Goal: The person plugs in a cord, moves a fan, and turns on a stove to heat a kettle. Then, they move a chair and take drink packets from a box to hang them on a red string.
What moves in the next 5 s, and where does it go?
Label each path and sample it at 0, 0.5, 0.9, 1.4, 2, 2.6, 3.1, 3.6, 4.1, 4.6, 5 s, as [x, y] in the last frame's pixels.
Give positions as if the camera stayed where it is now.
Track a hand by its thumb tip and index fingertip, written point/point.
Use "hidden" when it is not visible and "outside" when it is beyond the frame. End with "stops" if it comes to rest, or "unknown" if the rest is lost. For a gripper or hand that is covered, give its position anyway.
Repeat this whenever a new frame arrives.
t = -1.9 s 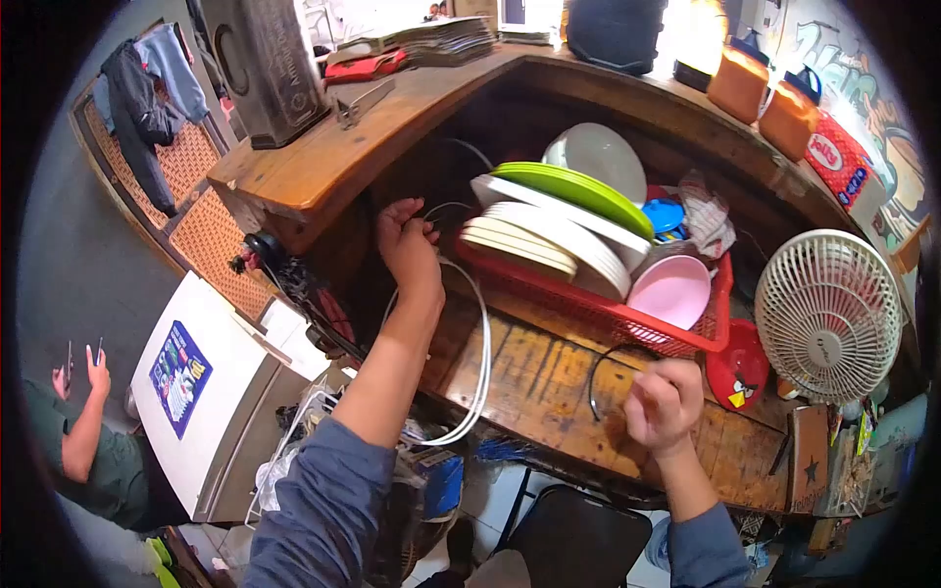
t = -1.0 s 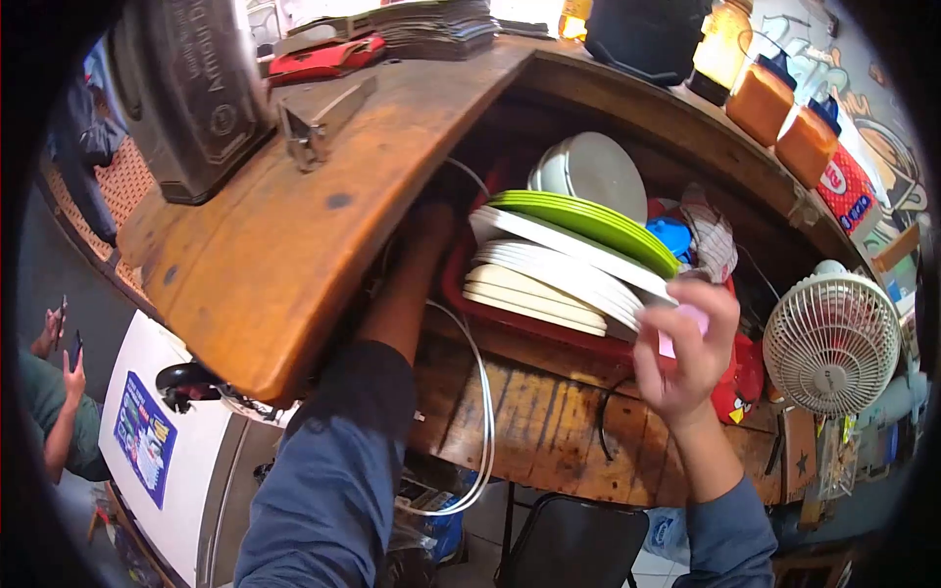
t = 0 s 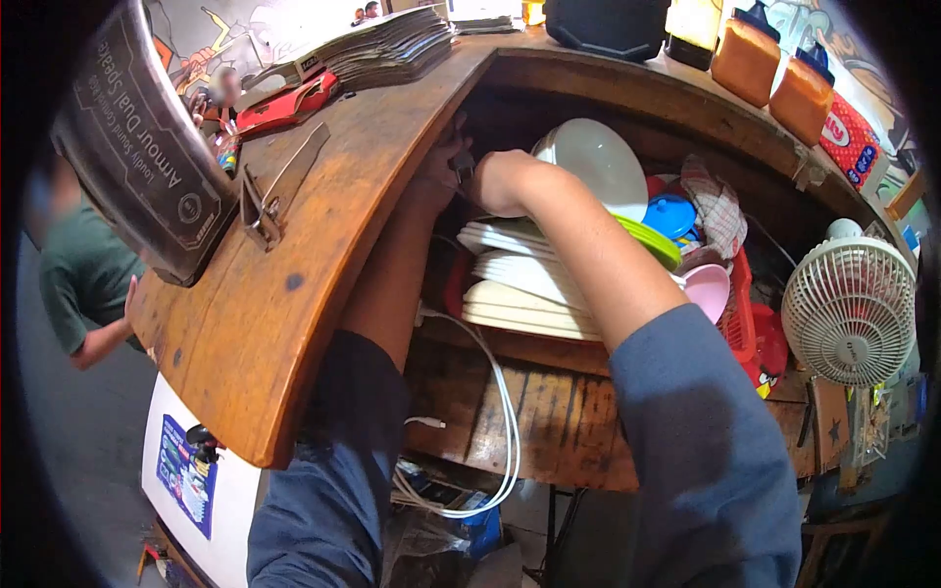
power plug with cord: [463, 165] [448, 161] [449, 166] [424, 161] hidden hidden hidden hidden hidden hidden hidden
left hand: [460, 135]/[454, 108] [435, 179]/[433, 139] [442, 198]/[426, 178] [395, 184]/[399, 162] [410, 193]/[402, 158] [433, 179]/[402, 159] [435, 182]/[409, 166] [434, 186]/[410, 169] [432, 180]/[412, 164] [427, 182]/[413, 170] [432, 180]/[420, 169]
right hand: [486, 199]/[490, 197] [455, 150]/[458, 127] [467, 167]/[465, 160] [425, 149]/[435, 143] [438, 141]/[438, 139] [425, 137]/[422, 138] stops

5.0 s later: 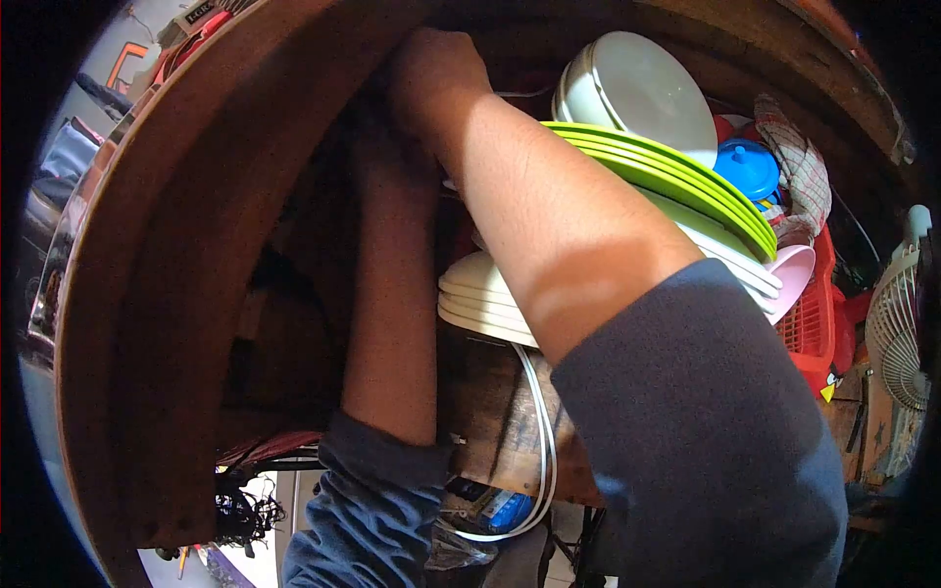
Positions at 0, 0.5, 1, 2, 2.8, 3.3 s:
white desk fan with red blades and base: [898, 323] [898, 323] [898, 323] [898, 323] [898, 323] [862, 235]
left hand: [428, 126]/[412, 115] [416, 139]/[394, 118] [415, 112]/[387, 89] [336, 175]/[330, 162] [771, 527]/[770, 517] [843, 326]/[839, 301]
right hand: [398, 70]/[404, 65] [392, 74]/[398, 66] [382, 77]/[389, 59] [799, 441]/[815, 404] [866, 434]/[880, 418] unknown

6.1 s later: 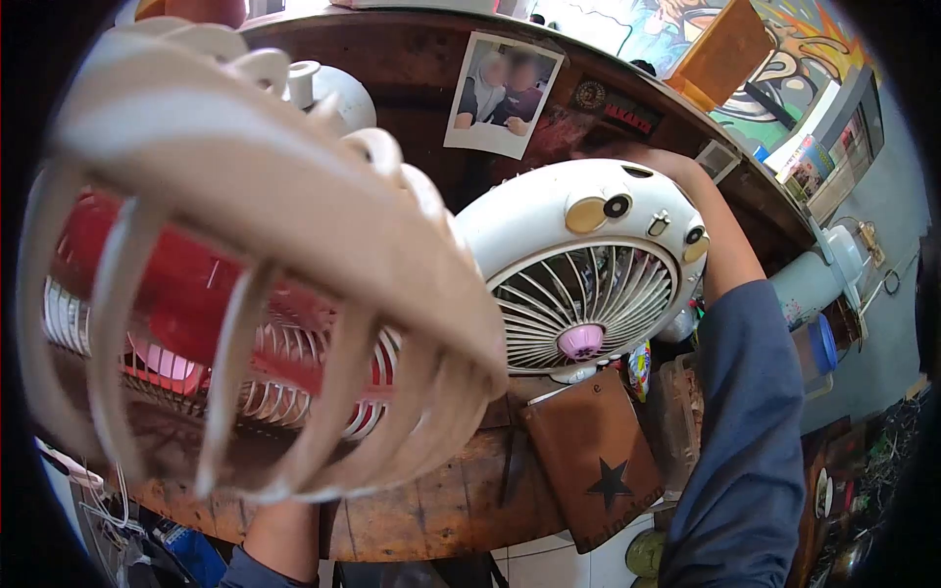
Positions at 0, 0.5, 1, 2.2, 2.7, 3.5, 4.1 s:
white desk fan with red blades and base: hidden hidden [260, 257] outside outside hidden hidden
brown notebook with a star: [591, 456] [591, 456] [591, 469] [616, 498] [616, 498] hidden hidden
right hand: [582, 167]/[571, 167] [720, 244]/[700, 213] [569, 525]/[589, 497] unknown

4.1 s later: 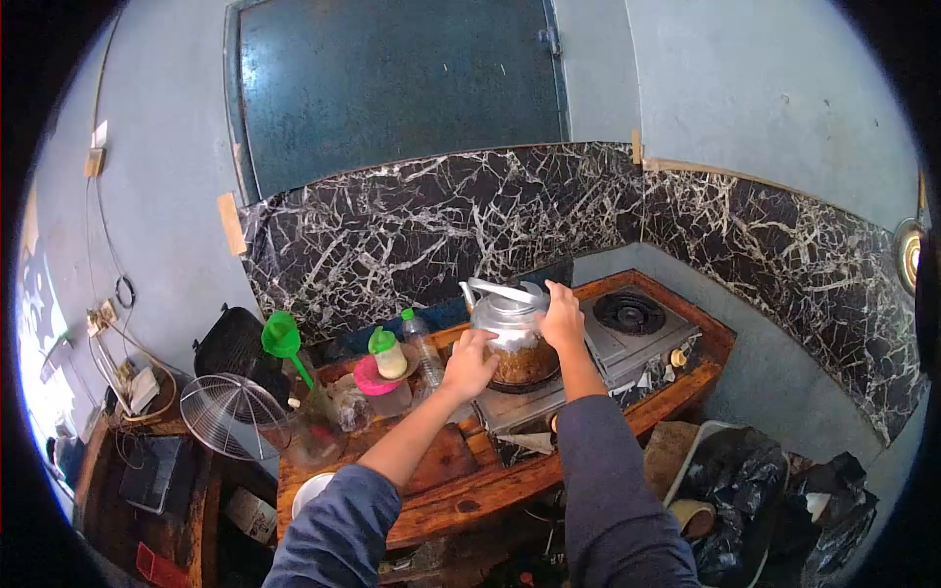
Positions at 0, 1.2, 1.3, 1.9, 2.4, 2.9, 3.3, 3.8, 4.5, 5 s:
round metal kettle lid: [510, 304] [515, 291] [499, 284] [435, 329] [376, 432] [384, 489] [426, 524] [443, 577] outside [364, 585]
left hand: [494, 358]/[493, 337] [509, 286]/[502, 274] [488, 278]/[483, 271] [420, 317]/[419, 313] [357, 420]/[375, 414] [365, 475]/[385, 469] [408, 513]/[428, 508] [428, 565]/[448, 558] outside [341, 575]/[360, 563]
right hand: [538, 314]/[549, 285] [529, 269]/[544, 271] [527, 267]/[539, 280] [531, 276]/[542, 286] [531, 300]/[546, 305] [556, 426]/[566, 415] [558, 433]/[563, 417] [560, 429]/[564, 415] [559, 441]/[562, 425] [536, 405]/[546, 387]

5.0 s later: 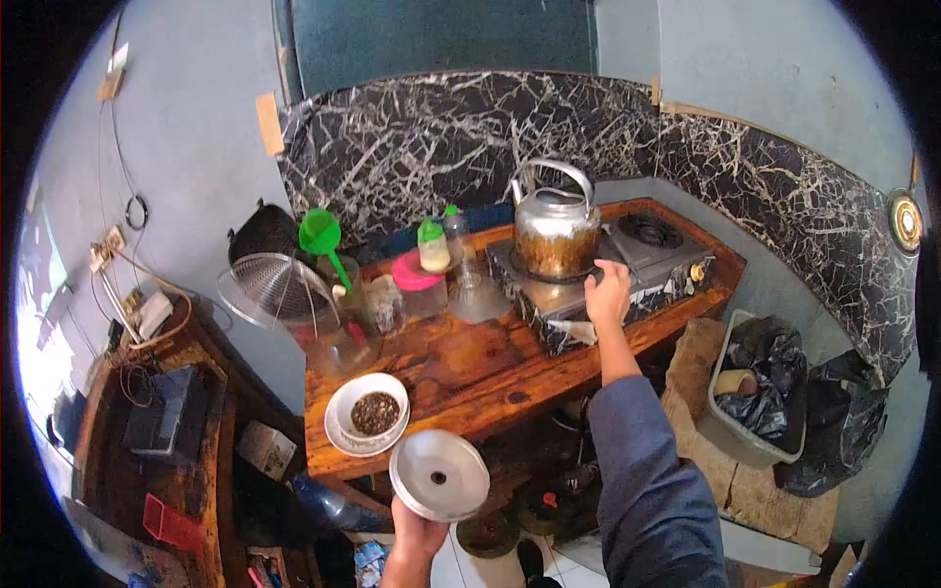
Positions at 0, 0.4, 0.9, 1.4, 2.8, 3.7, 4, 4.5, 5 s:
round metal kettle lid: [438, 476] [533, 245] [566, 194] [566, 199] [570, 182] hidden hidden hidden hidden
left hand: [409, 470]/[429, 453] [516, 238]/[517, 239] [558, 186]/[560, 184] [562, 193]/[560, 191] [574, 239]/[561, 216] outside/[696, 582] outside outside outside
right hand: [596, 279]/[605, 262] [577, 200]/[576, 186] [594, 188]/[591, 178] [596, 189]/[595, 179] [595, 185]/[602, 170] outside unknown

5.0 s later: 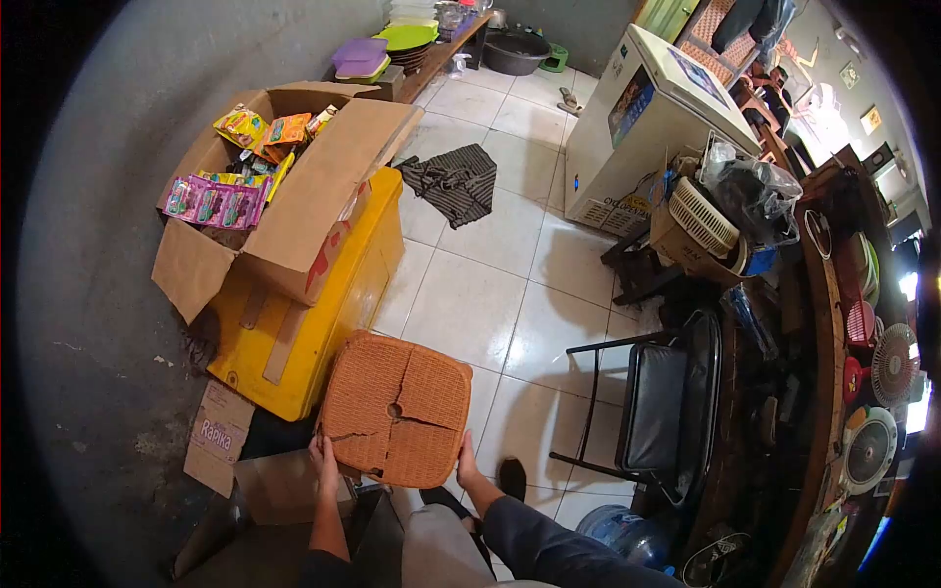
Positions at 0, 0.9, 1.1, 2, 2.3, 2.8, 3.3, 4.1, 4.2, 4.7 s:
cracked brown plastic stool: [396, 410] [600, 256] [608, 247] [601, 217] stops
strip of purple drink packets: [215, 203] [215, 203] [215, 203] [215, 203] [215, 203] [234, 225] [215, 208] [187, 133] [200, 95] hidden
strip of orange drink packets: [288, 129] [288, 129] [288, 129] [288, 129] [288, 129] [265, 135] [279, 139] [318, 71] [363, 23] outside
left hand: [326, 436]/[317, 437] [579, 302]/[542, 289] [591, 276]/[550, 262] [207, 297]/[197, 284] [196, 205]/[199, 207] [234, 223]/[227, 237] [213, 220]/[204, 230] [188, 153]/[198, 145] [199, 115]/[210, 108] unknown
right hand: [473, 427]/[446, 430] [637, 278]/[647, 280] [645, 275]/[658, 278] [441, 204]/[427, 193] [300, 159]/[292, 156] [270, 146]/[267, 129] [293, 152]/[300, 114] [334, 28]/[338, 30] outside outside

